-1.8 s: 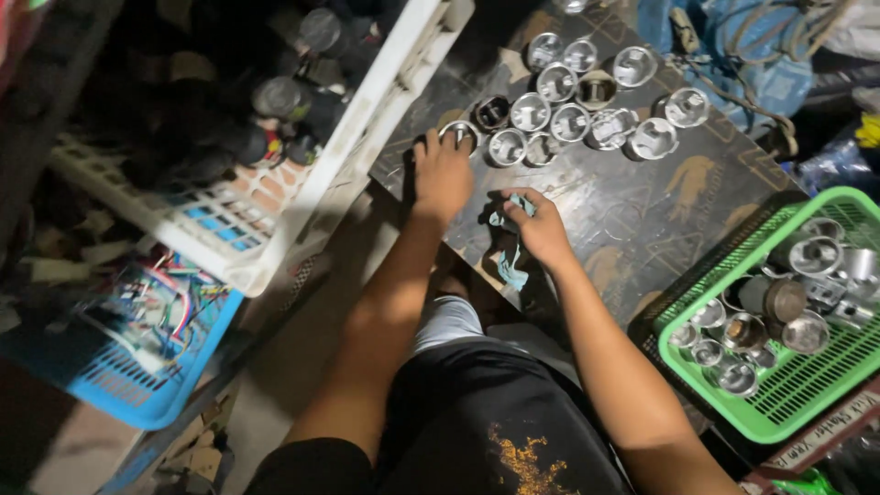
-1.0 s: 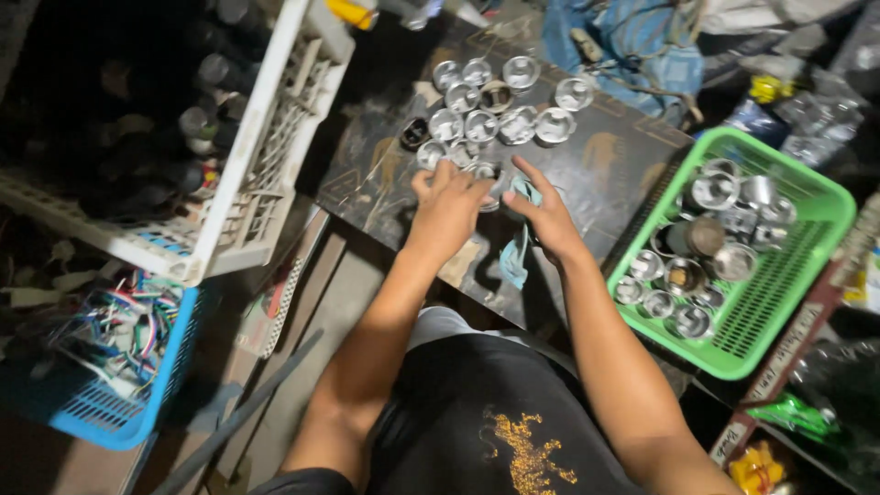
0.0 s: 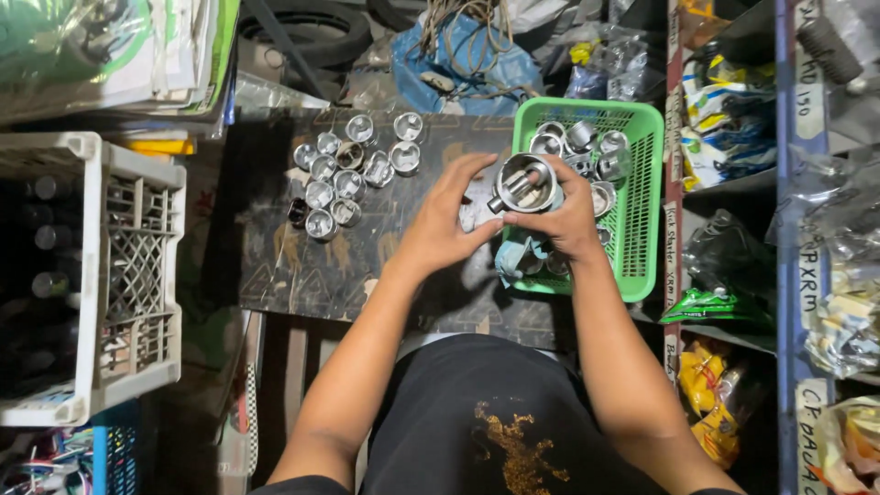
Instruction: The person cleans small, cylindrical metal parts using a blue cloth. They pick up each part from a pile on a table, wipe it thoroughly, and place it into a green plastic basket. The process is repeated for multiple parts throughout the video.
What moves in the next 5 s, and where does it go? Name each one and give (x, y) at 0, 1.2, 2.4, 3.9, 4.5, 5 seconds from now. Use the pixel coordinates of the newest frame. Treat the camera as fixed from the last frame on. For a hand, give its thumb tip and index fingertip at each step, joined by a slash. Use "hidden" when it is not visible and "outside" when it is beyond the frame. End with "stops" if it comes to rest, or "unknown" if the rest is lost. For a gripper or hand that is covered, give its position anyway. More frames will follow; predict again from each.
large silver metal piston: (525, 184) (537, 187) (527, 219) (543, 212) (516, 217) (480, 204)
light blue cloth: (521, 257) (571, 236) (529, 186) (592, 220) (581, 202) (495, 199)
small steel piston pin: (506, 197) (507, 160) (520, 158) (506, 177) (482, 177) (455, 154)
left hand: (504, 223)/(497, 158) (497, 160)/(509, 154) (522, 178)/(537, 177) (520, 181)/(531, 186) (489, 182)/(511, 190) (457, 162)/(485, 173)
right hand: (500, 224)/(526, 184) (551, 204)/(587, 186) (548, 202)/(565, 168) (597, 215)/(601, 197) (628, 182)/(634, 190) (473, 232)/(478, 206)

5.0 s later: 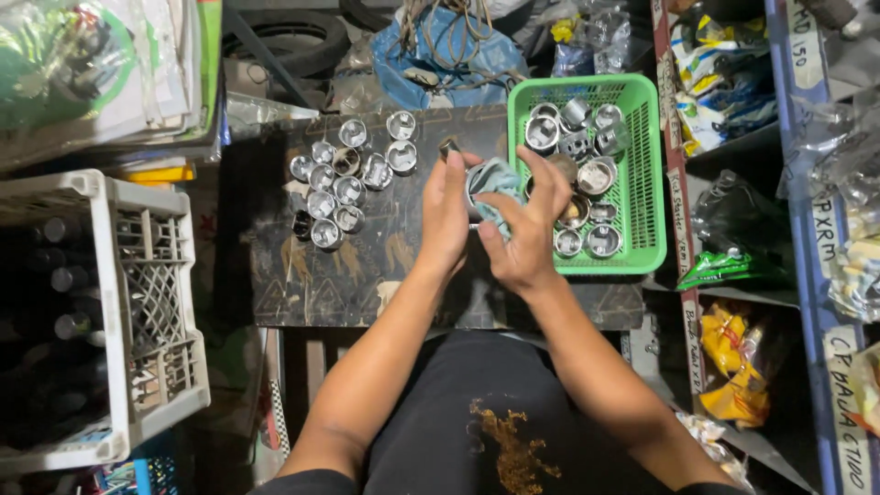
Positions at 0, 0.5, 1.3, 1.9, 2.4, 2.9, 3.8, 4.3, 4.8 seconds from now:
large silver metal piston: (480, 195) (499, 211) (521, 199) (516, 204) (508, 187) (515, 197) (519, 197) (530, 199) (528, 206)
light blue cloth: (495, 188) (511, 204) (528, 178) (533, 205) (560, 188) (536, 178) (552, 191) stops
small steel piston pin: (450, 148) (479, 173) hidden hidden hidden hidden hidden hidden (508, 179)
left hand: (453, 157)/(481, 164) (495, 175)/(499, 180) (496, 159)/(515, 156) (495, 159)/(523, 160) (488, 148)/(507, 146) (500, 157)/(514, 158) (532, 192)/(529, 169) (516, 170)/(539, 164) (493, 177)/(524, 182)
right hand: (478, 224)/(478, 198) (489, 203)/(500, 201) (507, 224)/(539, 153) (499, 234)/(517, 177) (550, 204)/(569, 185) (523, 203)/(517, 185) (525, 201)/(536, 198) (533, 202)/(537, 197) (541, 215)/(535, 204)

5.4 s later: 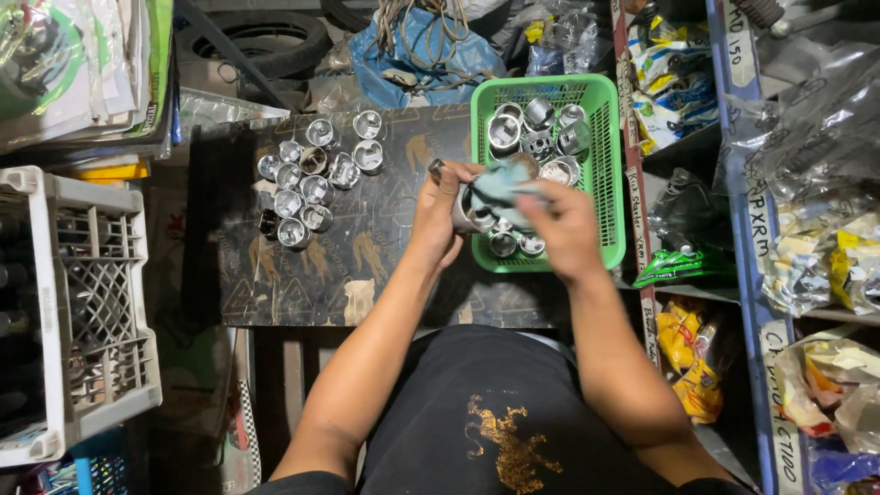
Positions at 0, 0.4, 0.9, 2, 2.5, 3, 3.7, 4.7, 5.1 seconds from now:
large silver metal piston: (476, 208) (478, 212) (484, 213) (481, 230) (455, 217) (470, 221) (480, 230) (510, 173) (490, 181)
light blue cloth: (505, 186) (491, 189) (493, 198) (488, 224) (512, 181) (493, 194) (499, 276) (548, 173) (544, 179)
small steel piston pin: (437, 170) (449, 168) (460, 167) (464, 186) (429, 172) (448, 173) (461, 209) (462, 179) hidden
left hand: (445, 166)/(470, 179) (468, 166)/(481, 179) (481, 165)/(492, 178) (488, 187)/(484, 201) (447, 168)/(462, 185) (462, 171)/(474, 189) (490, 211)/(490, 207) (474, 181)/(463, 161) (516, 206)/(462, 139)
right hand: (518, 199)/(508, 193) (493, 216)/(487, 221) (502, 252)/(474, 221) (477, 214)/(494, 214) (533, 189)/(547, 201) (485, 210)/(488, 189) (479, 219)/(472, 231) (510, 198)/(512, 177) (504, 198)/(518, 176)

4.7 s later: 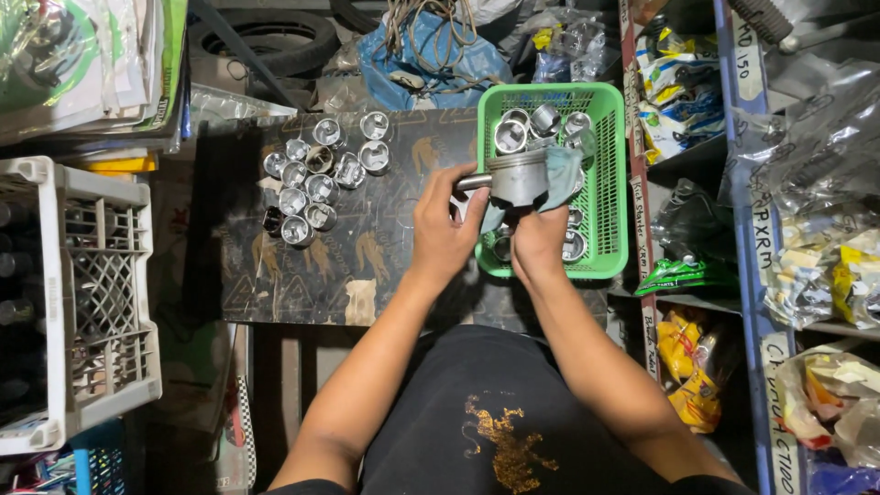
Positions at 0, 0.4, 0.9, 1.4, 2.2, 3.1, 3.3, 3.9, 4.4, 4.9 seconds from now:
large silver metal piston: (518, 177) (500, 184) (495, 184) (481, 202) (496, 223) (502, 208) (510, 219) (520, 223) (517, 229) (520, 221)
light blue cloth: (557, 179) (553, 185) (546, 198) (535, 181) (506, 200) (526, 189) (530, 181) (531, 177) (527, 181) (544, 179)
small steel piston pin: (473, 182) hidden hidden hidden hidden hidden hidden (524, 222) (515, 229) hidden
left hand: (485, 184)/(475, 163) (526, 210)/(474, 142) (519, 214)/(468, 151) (499, 227)/(473, 165) (510, 249)/(512, 156) (491, 235)/(510, 141) (503, 252)/(518, 137) (538, 265)/(522, 178) (519, 263)/(511, 208) (527, 257)/(511, 202)
right hand: (518, 202)/(520, 182) (513, 202)/(527, 180) (518, 207)/(551, 190) (518, 201)/(511, 194) (499, 200)/(489, 163) (522, 201)/(512, 155) (538, 202)/(527, 181) (564, 190)/(521, 187) (558, 191)/(520, 189) (546, 193)/(536, 180)

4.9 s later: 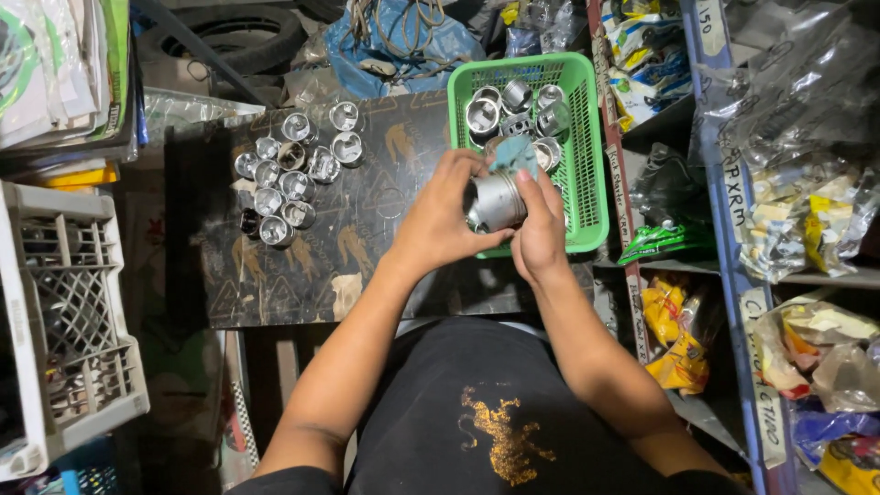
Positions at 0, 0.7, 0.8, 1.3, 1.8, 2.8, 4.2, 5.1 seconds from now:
large silver metal piston: (495, 201) (470, 187) (468, 195) (492, 199) (485, 179) (490, 172) (487, 185) (480, 188)
light blue cloth: (516, 155) (521, 177) (492, 189) (540, 160) (506, 142) (510, 139) (513, 151) (559, 153)
left hand: (505, 237)/(483, 182) (460, 223)/(460, 171) (475, 226)/(463, 170) (475, 237)/(488, 180) (476, 187)/(480, 135) (488, 190)/(479, 139) (492, 202)/(481, 147) (487, 196)/(478, 145)
right hand: (518, 169)/(507, 157) (515, 181)/(535, 166) (486, 201)/(499, 193) (518, 162)/(528, 152) (516, 163)/(502, 143) (536, 172)/(515, 149) (535, 181)/(518, 157) (576, 163)/(574, 145)

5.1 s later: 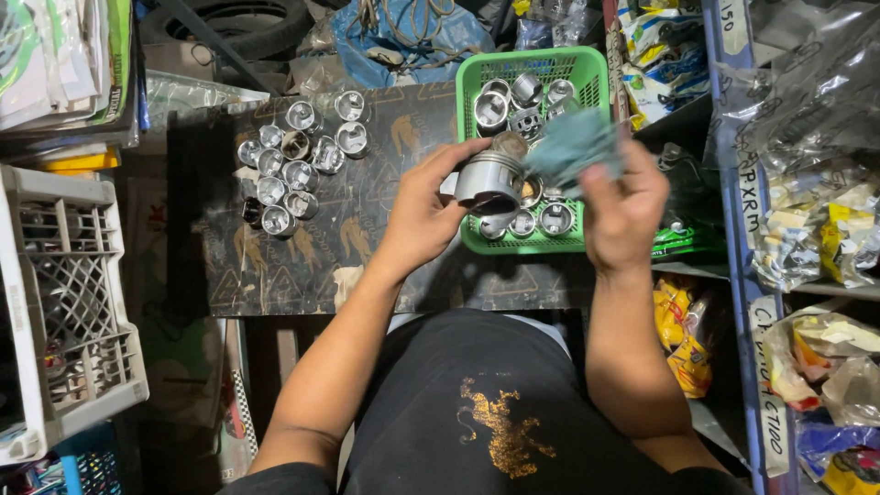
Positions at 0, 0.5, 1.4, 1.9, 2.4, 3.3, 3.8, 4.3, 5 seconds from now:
large silver metal piston: (490, 183) (483, 198) (502, 199) (490, 178) (455, 181) (445, 186) (446, 186) (444, 183) (423, 164)
light blue cloth: (572, 148) (527, 185) (544, 178) (530, 168) (491, 186) (459, 225) (507, 182) (486, 181) (459, 195)
left hand: (496, 192)/(489, 139) (462, 211)/(494, 162) (490, 207)/(508, 155) (493, 188)/(470, 150) (447, 194)/(433, 153) (451, 226)/(439, 143) (446, 180)/(439, 151) (452, 212)/(426, 149) (452, 192)/(388, 135)
right hand: (589, 159)/(588, 141) (514, 187)/(513, 175) (542, 176)/(550, 176) (500, 193)/(502, 144) (454, 190)/(471, 148) (447, 212)/(443, 175) (508, 169)/(501, 132) (479, 185)/(475, 154) (452, 187)/(463, 178)

